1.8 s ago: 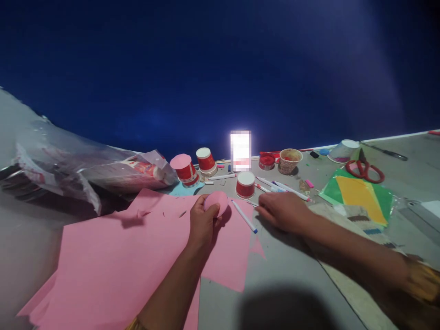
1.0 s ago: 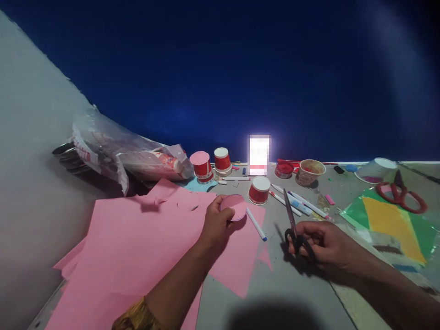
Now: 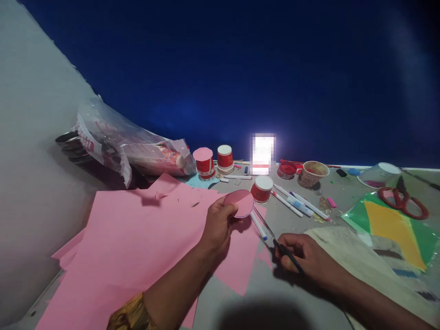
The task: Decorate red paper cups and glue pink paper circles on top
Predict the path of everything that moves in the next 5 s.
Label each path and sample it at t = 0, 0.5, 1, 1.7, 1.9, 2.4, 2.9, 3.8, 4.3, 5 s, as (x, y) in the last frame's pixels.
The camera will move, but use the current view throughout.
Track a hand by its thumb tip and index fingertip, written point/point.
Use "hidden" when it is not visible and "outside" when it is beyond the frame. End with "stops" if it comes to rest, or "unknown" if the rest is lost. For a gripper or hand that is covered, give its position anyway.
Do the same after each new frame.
pink paper circle: (239, 204) (247, 207) (248, 209) (248, 211) stops
left hand: (241, 208)/(235, 208) (250, 211)/(246, 209) (251, 213)/(246, 212) (249, 212)/(243, 212) (250, 210)/(244, 212) (250, 212)/(246, 215) (249, 211)/(250, 216) (250, 210)/(250, 215) (252, 210)/(248, 217) (251, 211)/(247, 219)

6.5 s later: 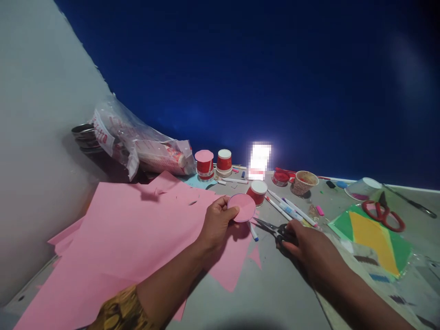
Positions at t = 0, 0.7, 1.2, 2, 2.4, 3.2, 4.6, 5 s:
pink paper circle: (241, 207) (257, 221) (267, 243) (264, 237) (265, 237) (264, 245) (243, 241) (241, 224)
left hand: (244, 208)/(239, 206) (261, 224)/(252, 221) (264, 238)/(261, 239) (261, 234)/(252, 231) (262, 233)/(255, 230) (266, 236)/(261, 235) (243, 230)/(241, 227) (230, 220)/(234, 220)
right hand: (286, 243)/(287, 235) (265, 248)/(268, 240) (266, 249)/(276, 253) (268, 235)/(275, 243) (268, 234)/(276, 243) (268, 244)/(271, 248) (268, 239)/(266, 232) (271, 238)/(267, 240)

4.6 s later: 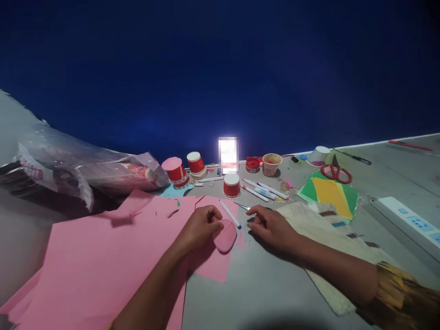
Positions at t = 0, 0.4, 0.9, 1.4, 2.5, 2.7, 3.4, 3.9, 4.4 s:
pink paper circle: (225, 235) (222, 219) (222, 227) stops
white and blue glue pen: (265, 192) (265, 192) (265, 192) (265, 192) (246, 200) (235, 211) (235, 215) (231, 215) (225, 221)
white marker with blue tip: (230, 214) (230, 214) (230, 214) (230, 214) (230, 214) (230, 214) (224, 206) (217, 202) (217, 202)
left hand: (223, 225)/(222, 223) (211, 219)/(215, 218) (221, 238)/(221, 240) (218, 228)/(225, 229) (223, 237)/(224, 240) (226, 242)/(224, 244) (218, 237)/(225, 235) (223, 249)/(224, 233) (224, 250)/(224, 239)
right hand: (249, 225)/(247, 219) (251, 223)/(250, 226) (254, 217)/(255, 217) (276, 189)/(277, 195) (249, 200)/(247, 200) (231, 213)/(233, 214) (234, 214)/(234, 216) (228, 220)/(228, 216) (221, 226)/(221, 224)

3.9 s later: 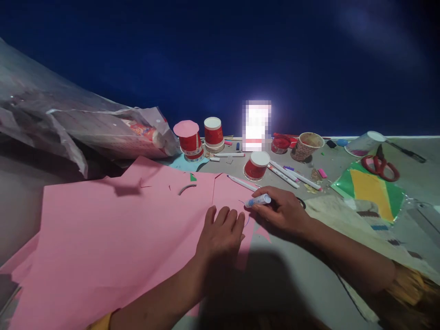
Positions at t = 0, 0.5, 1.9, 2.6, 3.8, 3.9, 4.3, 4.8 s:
white and blue glue pen: (258, 201) (247, 205) (251, 193) (250, 211) (260, 189) (261, 188) (259, 193) (257, 200)
left hand: (239, 231)/(243, 215) (241, 233)/(242, 222) (249, 236)/(243, 219) (247, 236)/(243, 219) (225, 215)/(228, 221) (224, 213)/(228, 218) (225, 212)/(230, 217) (237, 215)/(231, 198)
right hand: (253, 205)/(252, 200) (243, 210)/(242, 206) (247, 196)/(246, 195) (248, 213)/(245, 210) (262, 192)/(262, 188) (262, 193)/(263, 189) (256, 198)/(254, 199) (251, 212)/(256, 220)

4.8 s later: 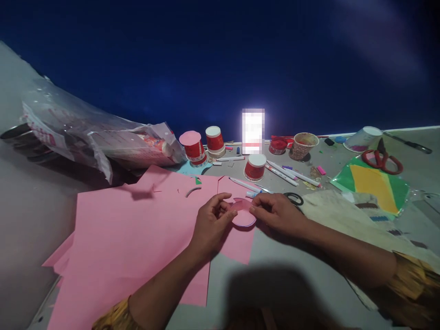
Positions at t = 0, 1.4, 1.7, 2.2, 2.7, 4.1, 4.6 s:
pink paper circle: (243, 214) (247, 231) (248, 233) (243, 222) (242, 225) (247, 219) (246, 225)
left hand: (238, 212)/(232, 197) (244, 218)/(238, 227) (245, 221)/(244, 223) (237, 214)/(235, 223) (242, 216)/(235, 230) (247, 220)/(248, 206) (244, 216)/(242, 213)
right hand: (251, 209)/(256, 216) (247, 218)/(248, 221) (246, 215)/(249, 222) (249, 217)/(258, 224) (246, 219)/(257, 226) (244, 210)/(250, 214) (249, 214)/(252, 220)

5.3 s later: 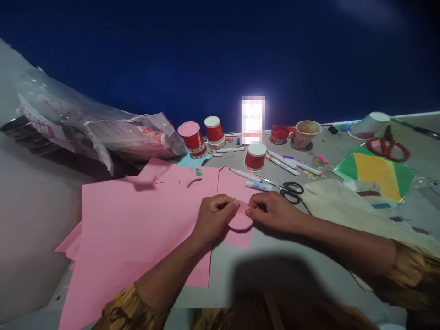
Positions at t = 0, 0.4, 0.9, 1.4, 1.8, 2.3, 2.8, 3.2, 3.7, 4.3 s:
pink paper circle: (241, 216) (236, 215) (228, 201) (234, 202) (235, 202) stops
white and blue glue pen: (259, 185) (259, 185) (256, 182) (243, 195) (240, 198) (244, 197) (246, 198) (243, 197) (238, 201) (243, 199)
left hand: (239, 204)/(239, 212) (224, 182)/(245, 198) (212, 180)/(226, 182) (217, 180)/(229, 178) (236, 197)/(224, 177) (230, 199)/(224, 182) (229, 200)/(220, 179) (232, 200)/(220, 179) (232, 196)/(220, 179) (233, 198)/(224, 180)
right hand: (246, 211)/(258, 218) (250, 194)/(255, 203) (257, 187)/(266, 188) (244, 199)/(250, 200) (244, 202)/(251, 205) (245, 199)/(254, 205) (247, 197)/(257, 203) (246, 198)/(254, 204) (244, 206)/(246, 207) (243, 197)/(253, 202)

